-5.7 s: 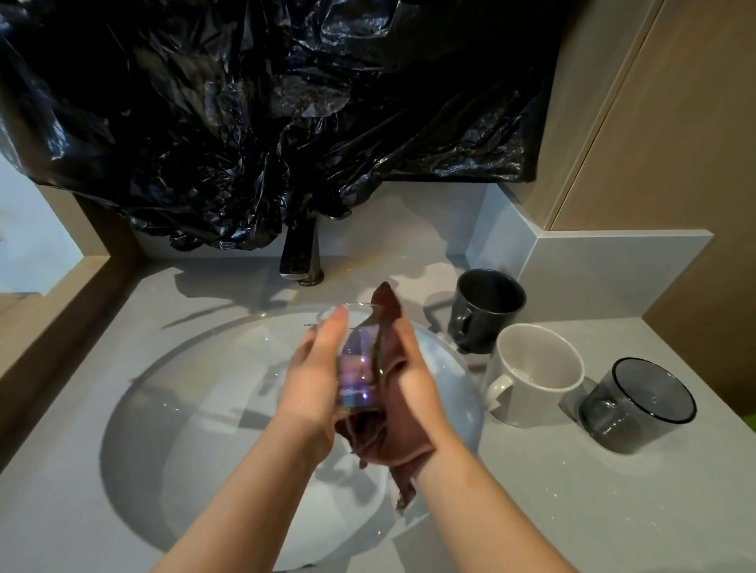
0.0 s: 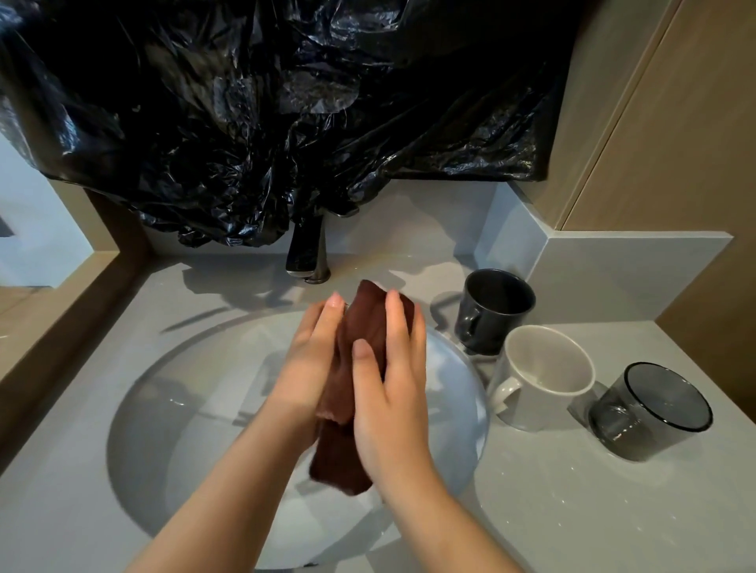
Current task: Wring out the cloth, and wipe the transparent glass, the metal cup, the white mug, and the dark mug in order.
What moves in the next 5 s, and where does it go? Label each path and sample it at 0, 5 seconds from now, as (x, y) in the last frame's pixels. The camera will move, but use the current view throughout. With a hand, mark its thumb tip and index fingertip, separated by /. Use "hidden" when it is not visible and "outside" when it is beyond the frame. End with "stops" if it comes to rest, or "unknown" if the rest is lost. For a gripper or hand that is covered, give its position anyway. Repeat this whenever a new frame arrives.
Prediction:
left hand: (337, 292)/(361, 305) (378, 344)/(383, 355)

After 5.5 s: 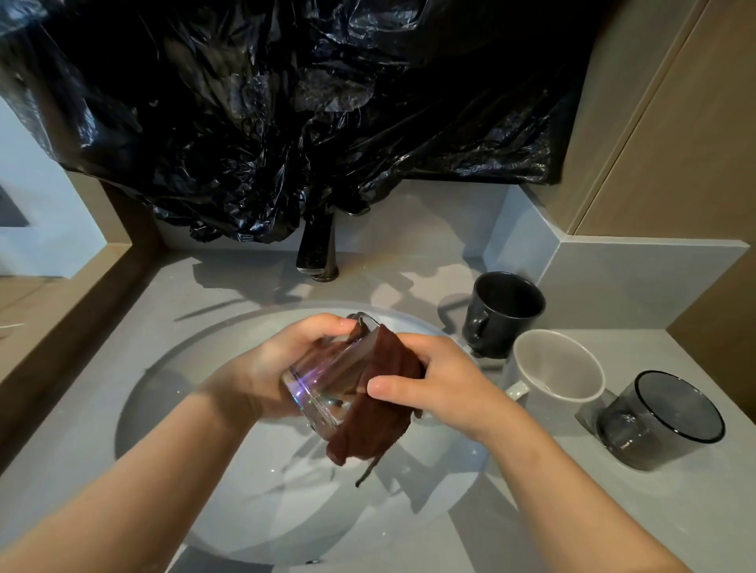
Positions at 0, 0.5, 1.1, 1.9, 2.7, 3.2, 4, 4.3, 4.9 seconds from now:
clear iridescent glass: (334, 376) (351, 334) (351, 329) (367, 346) (367, 347) (359, 337) (366, 345) (376, 325) (370, 345)
brown cloth: (372, 404) (368, 376) (384, 361) (387, 389) (375, 394) (384, 384) (371, 393) (393, 380) (382, 387)
left hand: (377, 336)/(380, 359) (349, 309)/(355, 320) (350, 294)/(370, 315) (371, 311)/(373, 334) (380, 322)/(361, 326) (329, 283)/(375, 348) (346, 291)/(360, 321) (358, 313)/(365, 305) (350, 292)/(378, 342)
right hand: (365, 384)/(360, 368) (371, 330)/(406, 305) (379, 337)/(388, 310) (353, 388)/(339, 373) (342, 392)/(332, 371) (356, 386)/(332, 368) (342, 378)/(331, 358) (363, 356)/(358, 335) (350, 378)/(343, 355)

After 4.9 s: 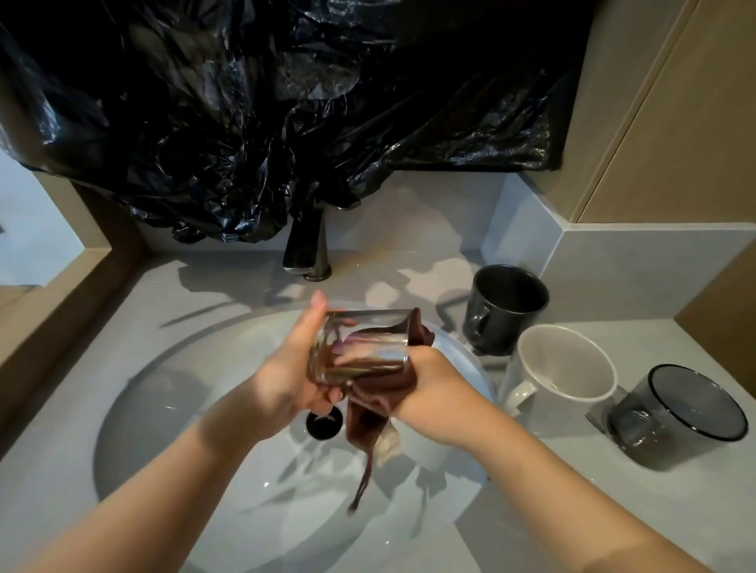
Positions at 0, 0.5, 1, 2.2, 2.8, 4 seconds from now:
clear iridescent glass: (364, 347) (368, 342) (374, 345) (354, 372) (336, 412) (409, 391)
brown cloth: (378, 392) (379, 394) (389, 387) (395, 409) (385, 403) (514, 432)
left hand: (340, 291)/(373, 344) (345, 291)/(374, 342) (352, 295)/(380, 350) (357, 392)/(350, 347) (356, 398)/(372, 414) (441, 459)/(401, 354)
right hand: (343, 383)/(335, 359) (356, 378)/(344, 354) (358, 367)/(351, 349) (387, 361)/(371, 377) (363, 364)/(371, 373) (512, 392)/(518, 396)

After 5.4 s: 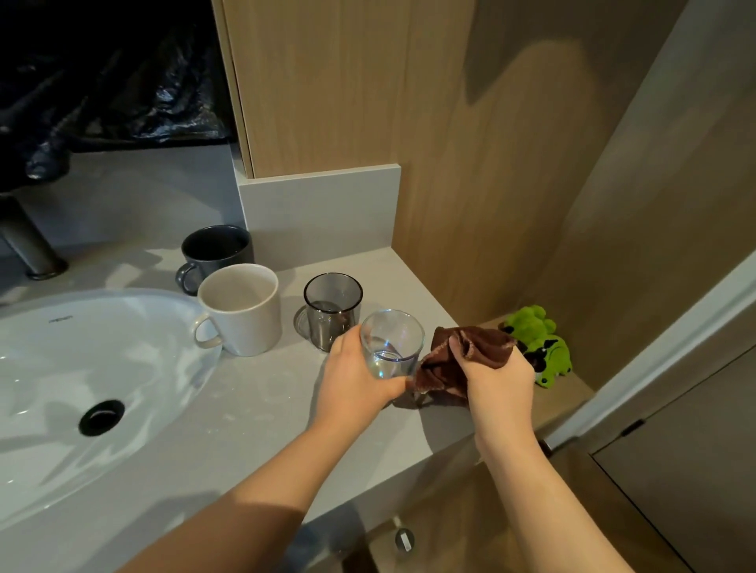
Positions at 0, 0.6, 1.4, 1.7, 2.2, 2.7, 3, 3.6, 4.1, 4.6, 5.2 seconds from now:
brown cloth: (455, 360) (418, 329) (331, 272) (124, 307) outside outside outside outside outside outside outside
smoky gray glass cup: (332, 311) (332, 311) (256, 274) (99, 302) outside outside outside outside outside outside outside
left hand: (417, 380)/(377, 333) (349, 321)/(335, 260) (283, 270)/(237, 221) (123, 270)/(81, 247) outside/(31, 342) outside/(33, 329) outside/(30, 332) outside outside outside outside/(7, 313)
right hand: (454, 338)/(458, 336) (415, 298)/(414, 302) (326, 236)/(340, 235) (97, 282)/(101, 265) outside outside outside outside outside outside outside

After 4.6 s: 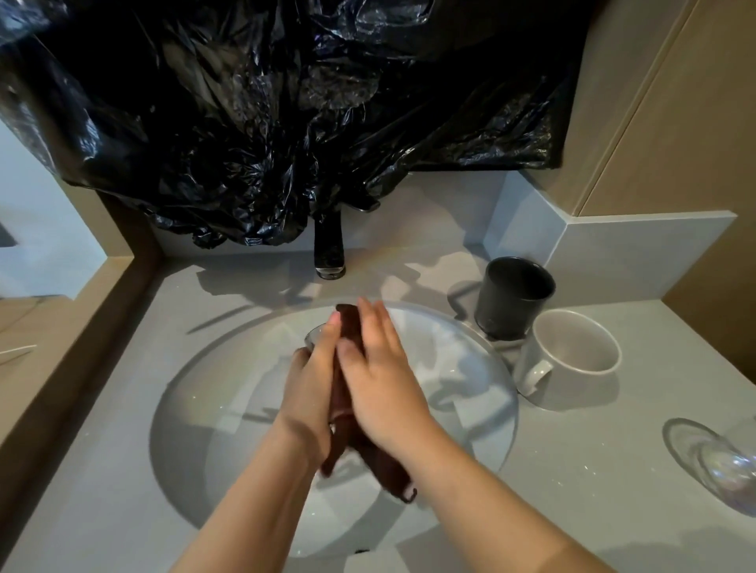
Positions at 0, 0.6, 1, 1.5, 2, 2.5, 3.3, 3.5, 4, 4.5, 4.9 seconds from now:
brown cloth: (345, 408) (382, 398) (412, 387) (404, 381) (398, 383) (392, 378) (356, 416) (399, 362) (406, 391) (382, 391) (340, 394)
smoky gray glass cup: (317, 340) (355, 372) (373, 377) (363, 365) (363, 372) (359, 357) (351, 340) (363, 363) (377, 376) (355, 381) (329, 319)
left hand: (341, 309)/(357, 327) (360, 308)/(381, 329) (356, 318)/(399, 343) (338, 312)/(392, 335) (377, 316)/(387, 329) (344, 305)/(388, 325) (368, 299)/(361, 313) (360, 299)/(390, 328) (374, 315)/(385, 320) (362, 312)/(383, 327) (365, 299)/(367, 317)
right hand: (334, 331)/(351, 288) (377, 292)/(353, 296) (383, 297)/(353, 311) (381, 284)/(356, 292) (389, 287)/(359, 306) (392, 289)/(360, 298) (375, 323)/(386, 291) (406, 282)/(362, 299) (422, 310)/(368, 327) (391, 303)/(386, 278) (348, 339)/(363, 281)

